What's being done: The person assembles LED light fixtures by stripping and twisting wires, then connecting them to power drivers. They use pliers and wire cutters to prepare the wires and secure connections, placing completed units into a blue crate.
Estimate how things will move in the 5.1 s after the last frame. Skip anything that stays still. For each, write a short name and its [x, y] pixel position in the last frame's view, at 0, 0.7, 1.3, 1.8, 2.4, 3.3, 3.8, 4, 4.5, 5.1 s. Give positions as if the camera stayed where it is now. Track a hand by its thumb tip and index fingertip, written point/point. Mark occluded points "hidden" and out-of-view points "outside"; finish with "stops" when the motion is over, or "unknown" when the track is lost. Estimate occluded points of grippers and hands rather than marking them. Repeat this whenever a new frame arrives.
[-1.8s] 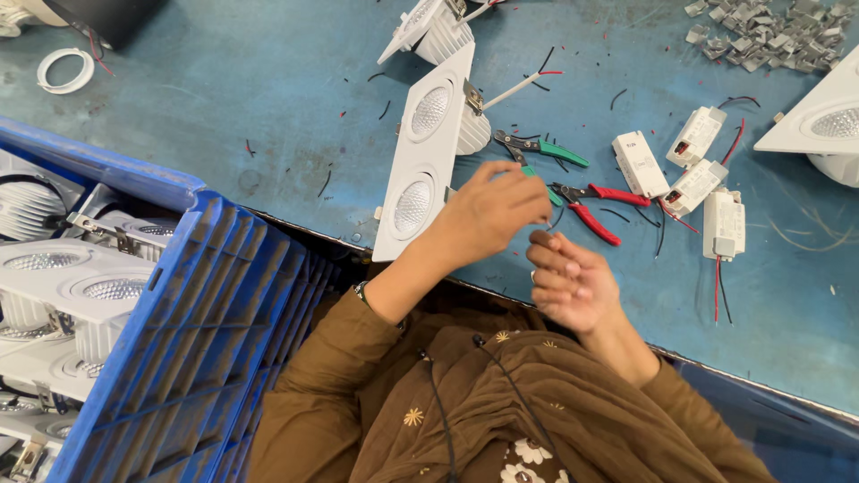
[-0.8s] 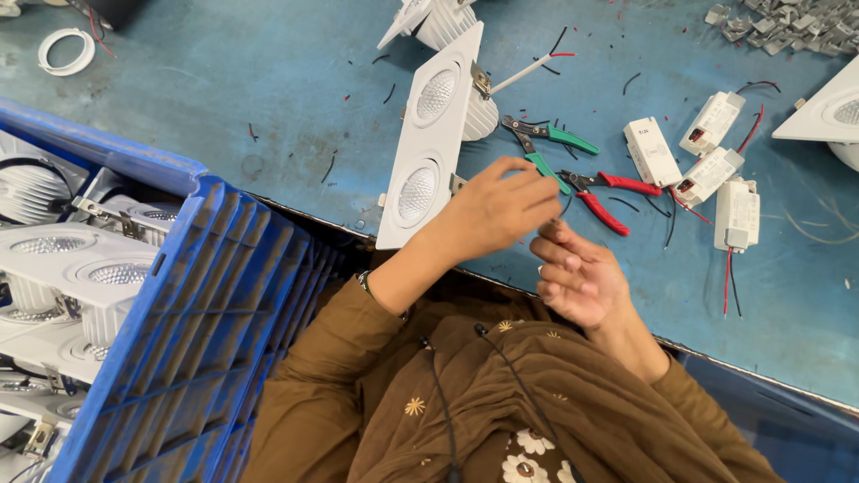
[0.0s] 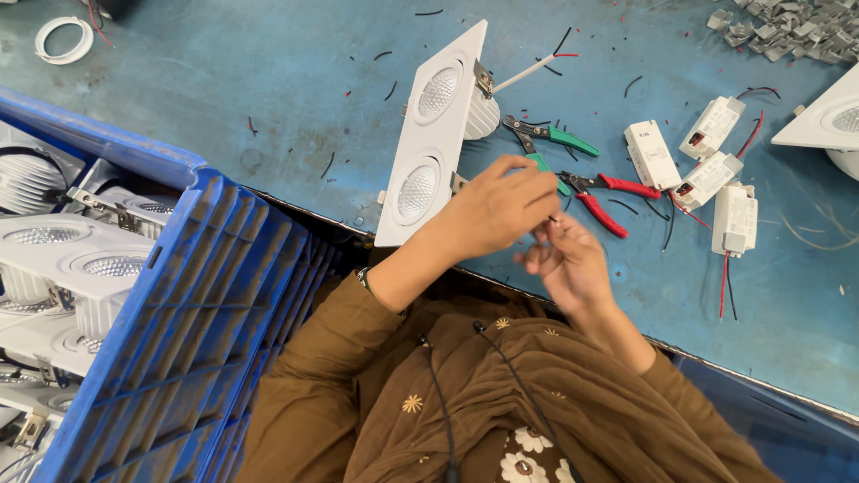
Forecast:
left hand: [545, 221]/[546, 209] [540, 209]/[542, 196] [534, 209]/[538, 199] [530, 207]/[533, 198] [533, 215]/[541, 210] [541, 218]/[544, 210] [538, 208]/[547, 207] [545, 216]/[542, 211] [541, 219]/[542, 217] [540, 212]/[537, 210]
right hand: [556, 220]/[538, 220] [601, 213]/[602, 210] [548, 199]/[543, 197] [571, 193]/[575, 175] [565, 224]/[556, 232] [567, 220]/[562, 228] [564, 223]/[586, 212] [566, 210]/[566, 214] [577, 254]/[568, 254] [554, 217]/[564, 217]

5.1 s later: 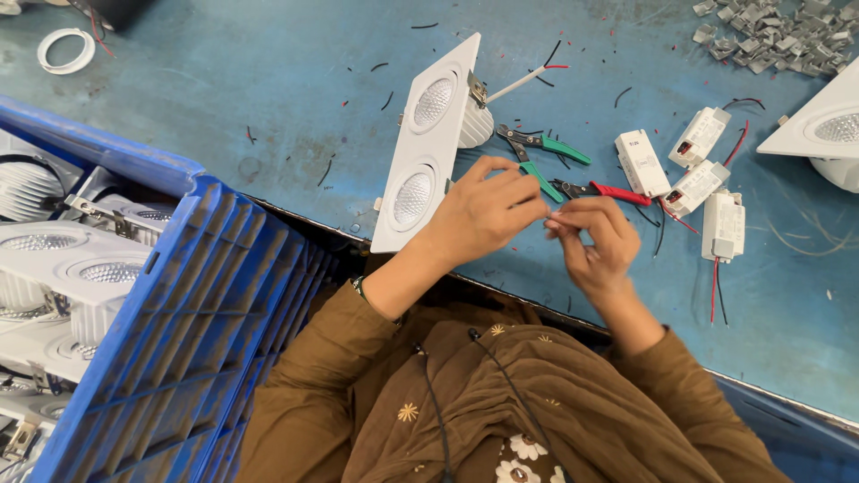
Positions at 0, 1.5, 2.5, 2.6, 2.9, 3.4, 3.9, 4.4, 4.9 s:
white twin-lamp LED fixture: [431, 142] [452, 177] [452, 166] stops
red-handled wire cutters: [591, 193] [592, 207] [572, 175] [575, 181] [602, 174] [602, 192] stops
green-handled wire strippers: [537, 150] [537, 150] [537, 150] [537, 150] [537, 150] [593, 121] [561, 173] stops
left hand: [536, 213]/[533, 211] [532, 164]/[528, 159] [541, 170]/[542, 166] [538, 169]/[538, 165] stops
right hand: [549, 218]/[559, 219] [585, 229]/[606, 198] [564, 218]/[576, 165] [570, 227]/[580, 174] [566, 206]/[599, 158] [599, 120]/[603, 119] [579, 204]/[567, 165] [585, 206]/[568, 157] [561, 201]/[574, 182]

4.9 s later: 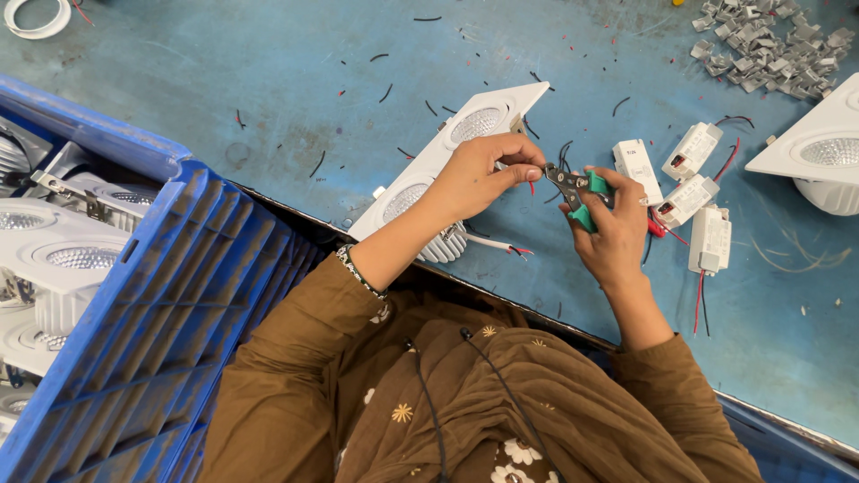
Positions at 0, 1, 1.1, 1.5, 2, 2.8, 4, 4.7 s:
green-handled wire strippers: [577, 192] [577, 193] [579, 197] [582, 199] [657, 175] [570, 209] [590, 207] [639, 187]
left hand: [539, 173]/[539, 168] [541, 175]/[543, 168] [541, 175]/[543, 168] [541, 176]/[541, 171] [534, 172]/[537, 167] [544, 180]/[545, 172] [540, 211]/[542, 199] [545, 174]/[539, 169]
right hand: [563, 208]/[577, 190] [573, 209]/[578, 193] [561, 213]/[582, 202] [560, 212]/[595, 215] [632, 188]/[612, 180] [559, 217]/[573, 186] [568, 226]/[560, 221] [653, 187]/[626, 185]

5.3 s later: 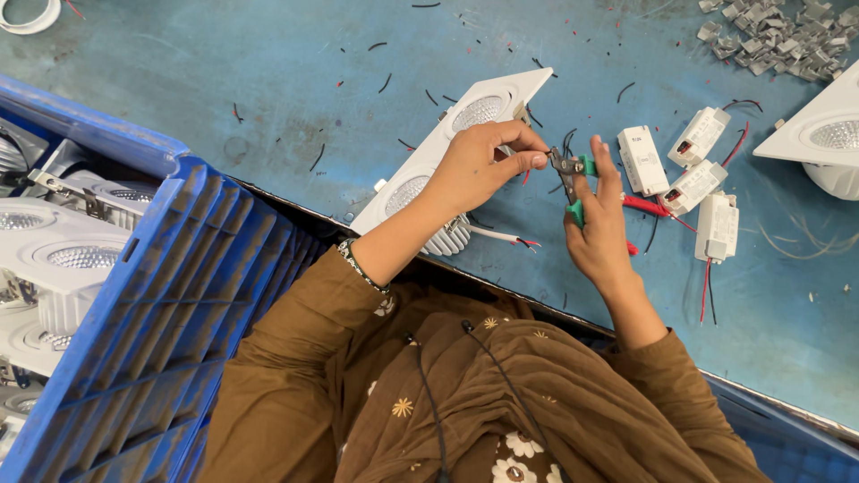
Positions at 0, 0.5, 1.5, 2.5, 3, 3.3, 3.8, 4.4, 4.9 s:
green-handled wire strippers: [573, 177] [578, 182] [564, 189] [620, 191] [610, 190] [595, 180] [597, 179] [586, 186] [556, 174]
left hand: [545, 161]/[544, 155] [544, 164]/[542, 158] [540, 150]/[542, 144] [567, 157]/[581, 142] [580, 147]/[579, 141] [576, 149]/[580, 142] [573, 146]/[579, 139] [572, 140]/[570, 135] [565, 122]/[564, 120]
right hand: [575, 209]/[568, 174] [578, 212]/[577, 182] [550, 200]/[540, 188] [601, 201]/[581, 209] [581, 208]/[605, 167] [570, 204]/[591, 160] [552, 204]/[591, 181] [558, 205]/[564, 201] [554, 193]/[536, 207]

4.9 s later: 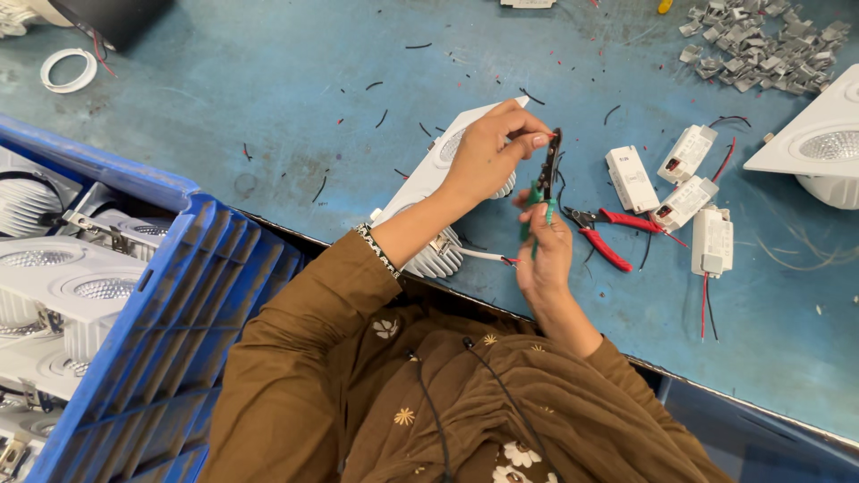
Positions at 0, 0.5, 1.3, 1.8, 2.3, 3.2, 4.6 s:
green-handled wire strippers: [542, 190] [573, 200] [565, 242] [545, 237] stops
left hand: [545, 141]/[545, 140] [550, 165]/[550, 160] [545, 164]/[547, 157] [546, 176]/[547, 154] [546, 194]/[542, 188] [542, 201]/[543, 195] [545, 202]/[540, 193]
right hand: [543, 209]/[528, 223] [547, 214]/[563, 222] [541, 260]/[565, 253] [577, 192]/[577, 178] [561, 194]/[566, 185] [565, 201]/[562, 194] [559, 196]/[566, 196]

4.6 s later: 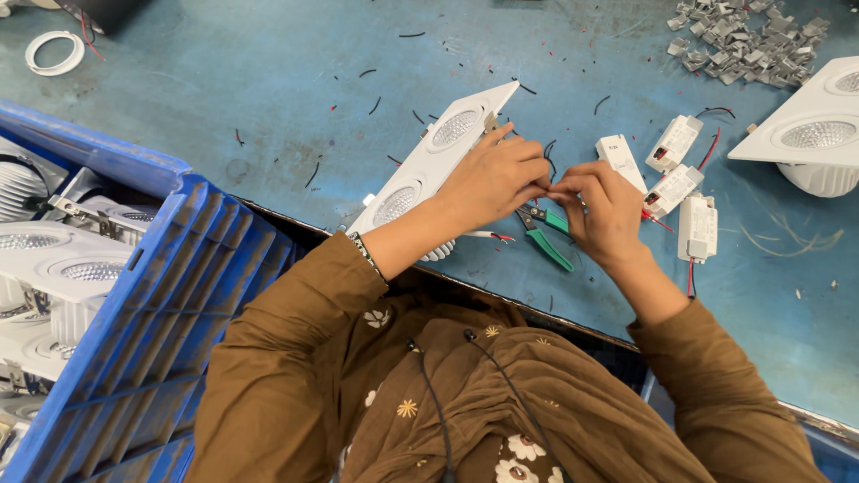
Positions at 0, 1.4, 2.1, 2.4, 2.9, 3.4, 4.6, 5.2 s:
white twin-lamp LED fixture: [432, 169] [432, 167] [452, 183] [444, 165] [518, 108] [647, 49] hidden hidden
left hand: [541, 193]/[536, 183] [533, 181]/[535, 179] [467, 318]/[479, 306] [537, 459]/[565, 451] [379, 415]/[389, 403] outside outside [37, 255]/[27, 274]
right hand: [555, 187]/[562, 187] [561, 193]/[555, 205] [481, 209]/[463, 184] [463, 163]/[445, 156] [542, 98]/[535, 93] [641, 36]/[648, 23] [493, 225]/[494, 212] [519, 255]/[521, 244]

